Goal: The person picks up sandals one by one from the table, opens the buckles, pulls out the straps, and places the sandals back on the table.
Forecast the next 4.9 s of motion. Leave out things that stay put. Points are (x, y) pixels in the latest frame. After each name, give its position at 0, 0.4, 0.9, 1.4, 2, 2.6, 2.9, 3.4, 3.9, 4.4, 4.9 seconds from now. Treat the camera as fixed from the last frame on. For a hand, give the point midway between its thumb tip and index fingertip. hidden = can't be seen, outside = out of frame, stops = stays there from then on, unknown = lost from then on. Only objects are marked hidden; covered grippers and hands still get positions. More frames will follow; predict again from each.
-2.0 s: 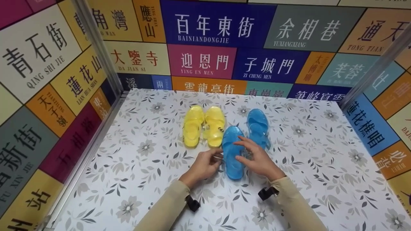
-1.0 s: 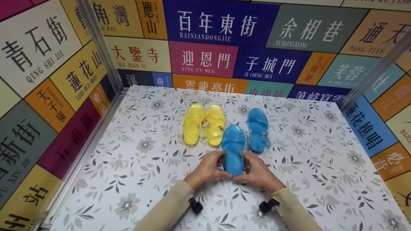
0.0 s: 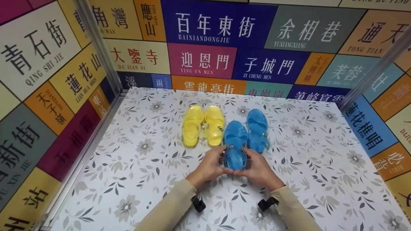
blue jelly sandal: (236, 145) (236, 136) (234, 129) stops
left hand: (236, 155) (234, 147) (234, 137) (234, 137) (234, 138) (236, 147) (247, 154) (256, 150) (258, 145) (258, 144) (260, 155)
right hand: (242, 156) (243, 147) (242, 137) (244, 137) (245, 138) (248, 144) (255, 146) (271, 142) (267, 141) (267, 142) (267, 149)

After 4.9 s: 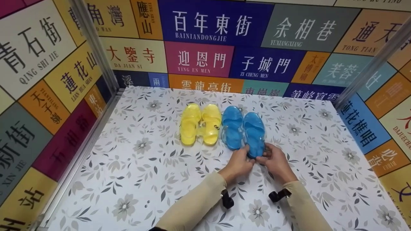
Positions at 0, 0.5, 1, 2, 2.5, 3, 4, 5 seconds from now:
blue jelly sandal: (254, 135) (254, 142) (254, 149) stops
left hand: (257, 153) (256, 160) (252, 169) (261, 148) (266, 157) stops
right hand: (264, 147) (264, 155) (265, 164) (268, 161) stops

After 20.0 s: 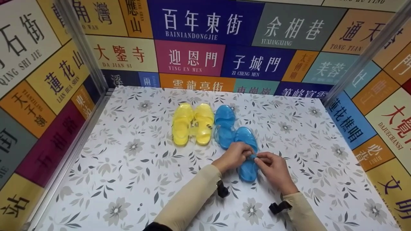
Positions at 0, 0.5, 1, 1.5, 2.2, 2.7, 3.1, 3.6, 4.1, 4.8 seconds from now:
blue jelly sandal: (247, 154) (247, 154) (247, 154) (247, 154) (247, 154) (247, 153) (247, 153) (249, 144) (249, 136) (247, 128)
left hand: (256, 149) (260, 153) (258, 151) (254, 153) (251, 153) (248, 169) (248, 168) (251, 156) (248, 151) (249, 138)
right hand: (259, 154) (257, 155) (259, 154) (260, 154) (259, 159) (257, 165) (256, 167) (258, 157) (257, 147) (256, 139)

